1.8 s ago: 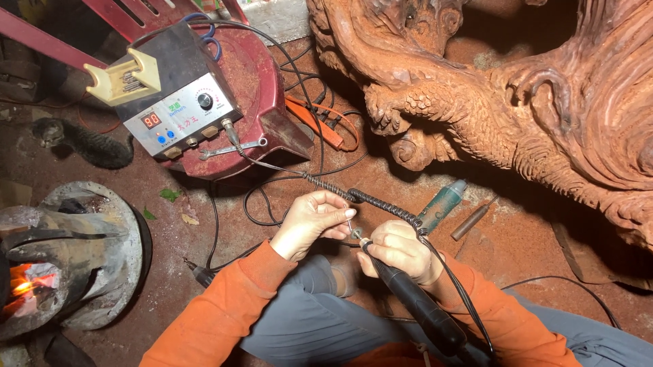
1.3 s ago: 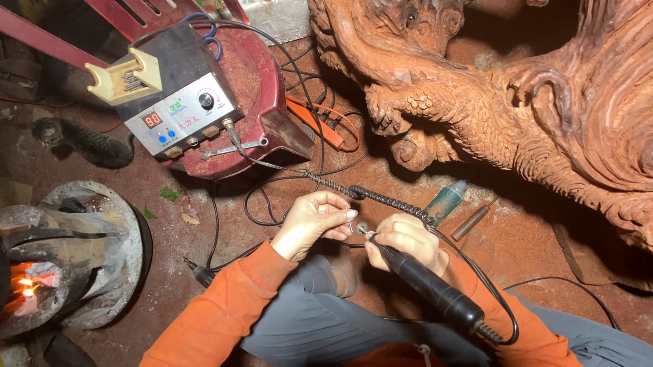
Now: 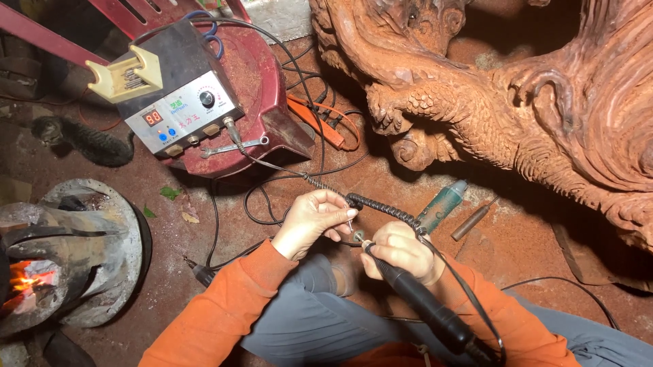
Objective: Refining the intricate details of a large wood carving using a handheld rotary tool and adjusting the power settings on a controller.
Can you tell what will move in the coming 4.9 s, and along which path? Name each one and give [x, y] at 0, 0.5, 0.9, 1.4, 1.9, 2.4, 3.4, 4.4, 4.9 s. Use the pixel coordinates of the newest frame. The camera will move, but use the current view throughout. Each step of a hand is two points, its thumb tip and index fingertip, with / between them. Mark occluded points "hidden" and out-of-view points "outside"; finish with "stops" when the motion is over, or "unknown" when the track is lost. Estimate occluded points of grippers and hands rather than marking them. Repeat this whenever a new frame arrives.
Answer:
black rotary tool handpiece: [418, 297] [406, 304] [413, 296] [438, 220] [440, 212] [435, 210] [404, 203] [377, 261] [379, 252]
small grinding disc bit: [359, 236] [356, 238] [359, 232] [362, 229] [364, 232] [365, 237] [390, 279] [406, 225] [415, 196]
left hand: [351, 212]/[345, 208] [353, 213]/[346, 209] [352, 213]/[345, 209] [290, 167]/[297, 156] [197, 89]/[199, 96] [217, 107]/[209, 99] [223, 107]/[206, 98] [358, 237]/[344, 242] [369, 256]/[382, 274]
right hand: [360, 252]/[369, 254] [357, 257]/[365, 258] [360, 251]/[366, 250] [372, 221]/[384, 225] [376, 221]/[387, 225] [372, 226]/[385, 230] [374, 242]/[388, 243] [378, 268]/[392, 282] [383, 248]/[386, 255]

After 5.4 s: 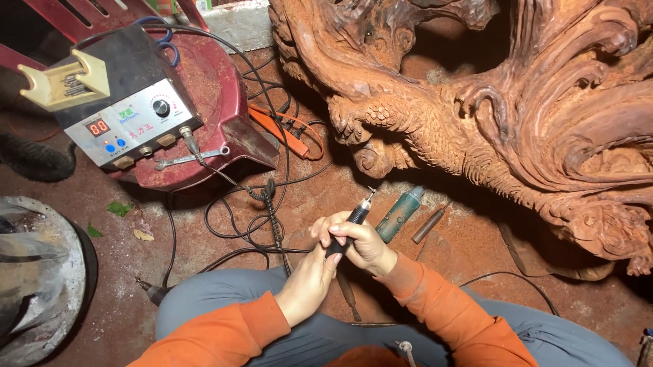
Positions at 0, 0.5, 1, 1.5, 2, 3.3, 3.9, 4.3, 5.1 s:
black rotary tool handpiece: [341, 236] [343, 219] [372, 232] [357, 256] [350, 240] [328, 260] [346, 263] [341, 229] [327, 230]
small grinding disc bit: [371, 191] [383, 189] [395, 198] [357, 216] [349, 207] [296, 227] [126, 48] [182, 136] [182, 136]
left hand: [335, 255]/[340, 246] [340, 235]/[330, 235] [337, 224]/[342, 220] [381, 276]/[379, 271] [368, 269]/[358, 264] [312, 212]/[316, 206] [122, 62]/[116, 61] [166, 108]/[179, 120] [319, 209]/[319, 197]
right hand: [334, 229]/[347, 241] [331, 205]/[341, 219] [353, 215]/[373, 220] [350, 244]/[364, 254] [332, 239]/[355, 242] [305, 254]/[319, 256] [319, 291]/[339, 290] [316, 226]/[332, 244] [311, 234]/[319, 249]

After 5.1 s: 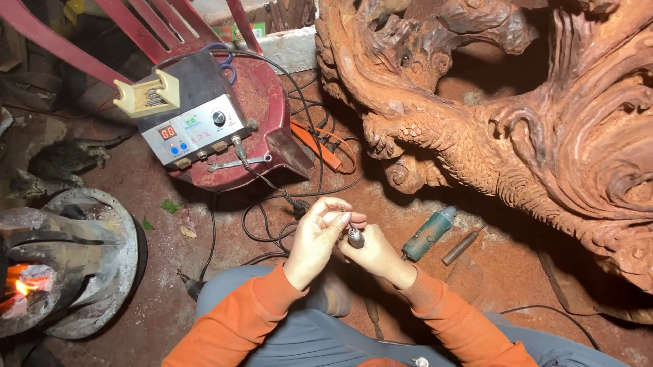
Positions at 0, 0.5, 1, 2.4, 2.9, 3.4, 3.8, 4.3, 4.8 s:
black rotary tool handpiece: [354, 239] [353, 237] [354, 237] [391, 250] [394, 246] [394, 243] [391, 241] stops
thin metal carving bit: [351, 224] [349, 225] [350, 225] [425, 198] [427, 195] [426, 193] [423, 192] [418, 195] [415, 195]
left hand: [348, 216]/[349, 205] [347, 218]/[351, 210] [345, 218]/[350, 211] [361, 292]/[366, 279] [260, 139]/[257, 141] [191, 79]/[194, 91] [205, 105]/[201, 94] [226, 129]/[214, 123] [226, 129]/[219, 123]
right hand: [339, 241]/[344, 256] [336, 242]/[344, 254] [340, 245]/[348, 256] [390, 237]/[406, 247] [391, 231]/[407, 242] [390, 227]/[405, 237] [386, 225]/[402, 234] stops

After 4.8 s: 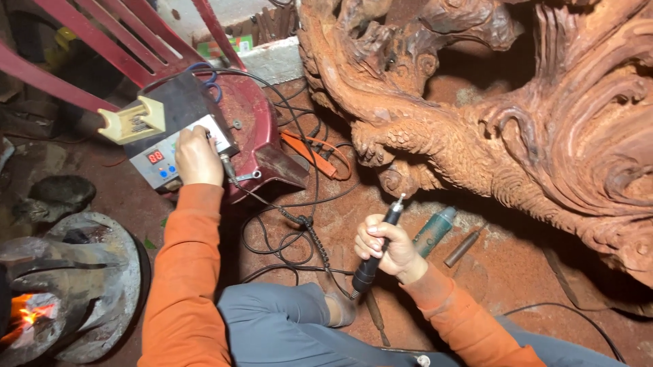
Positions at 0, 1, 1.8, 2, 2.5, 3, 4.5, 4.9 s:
black rotary tool handpiece: [377, 248] [365, 252] [371, 256] [367, 263] [363, 240] [386, 229] [391, 222] [392, 222]
thin metal carving bit: [402, 197] [383, 201] [396, 213] [386, 216] [369, 197] [387, 195] [393, 190] [394, 191]
left hand: [213, 142]/[206, 137] [212, 150]/[202, 126] [376, 292]/[363, 292] [375, 305]/[363, 300] [374, 270]/[370, 262] [386, 234]/[375, 220] [400, 218]/[390, 201] [403, 212]/[393, 194]
right hand: [371, 229]/[386, 238] [357, 231]/[371, 236] [359, 247]/[375, 257] [359, 255]/[373, 263] [361, 209]/[356, 220] [382, 199]/[377, 207] [388, 195]/[383, 208] [390, 195]/[383, 207]

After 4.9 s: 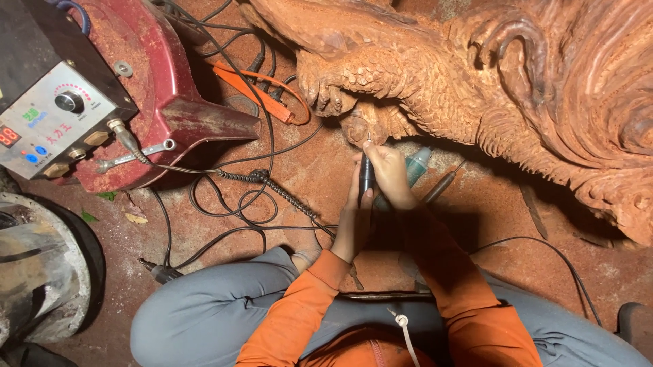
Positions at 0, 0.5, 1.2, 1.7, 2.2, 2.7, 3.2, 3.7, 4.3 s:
black rotary tool handpiece: [366, 183] [377, 178] [372, 182] [373, 182] [386, 179] stops
thin metal carving bit: [368, 137] [392, 136] [386, 138] [387, 138] [400, 134] stops
left hand: [378, 177]/[364, 150] [385, 190]/[377, 160] [377, 193]/[371, 166] [379, 195]/[373, 166] [391, 188]/[384, 162] stops
right hand: [362, 144]/[356, 159] [388, 143]/[371, 151] [380, 145]/[368, 154] [380, 147]/[367, 154] [396, 140]/[380, 146] [396, 140]/[381, 143] [390, 140]/[377, 146] [390, 143]/[381, 149] [388, 143]/[377, 153]

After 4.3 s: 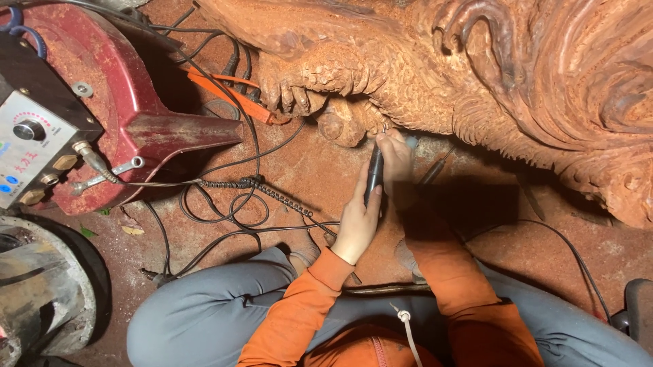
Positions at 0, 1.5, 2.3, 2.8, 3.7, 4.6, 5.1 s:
black rotary tool handpiece: [374, 177] [413, 164] [413, 157] [416, 158] [416, 156] [413, 166] [325, 173]
thin metal carving bit: [385, 127] [386, 113] [384, 107] [389, 106] [391, 108] [384, 112] [315, 114]
left hand: [379, 185]/[369, 159] [418, 169]/[426, 167] [419, 164]/[428, 160] [416, 162]/[427, 159] [419, 162]/[431, 161] [417, 171]/[431, 173] [322, 176]/[338, 188]
right hand: [373, 136]/[364, 146] [386, 126]/[403, 147] [387, 123]/[400, 143] [392, 121]/[403, 139] [395, 122]/[408, 140] [379, 129]/[397, 148] [310, 133]/[312, 141]

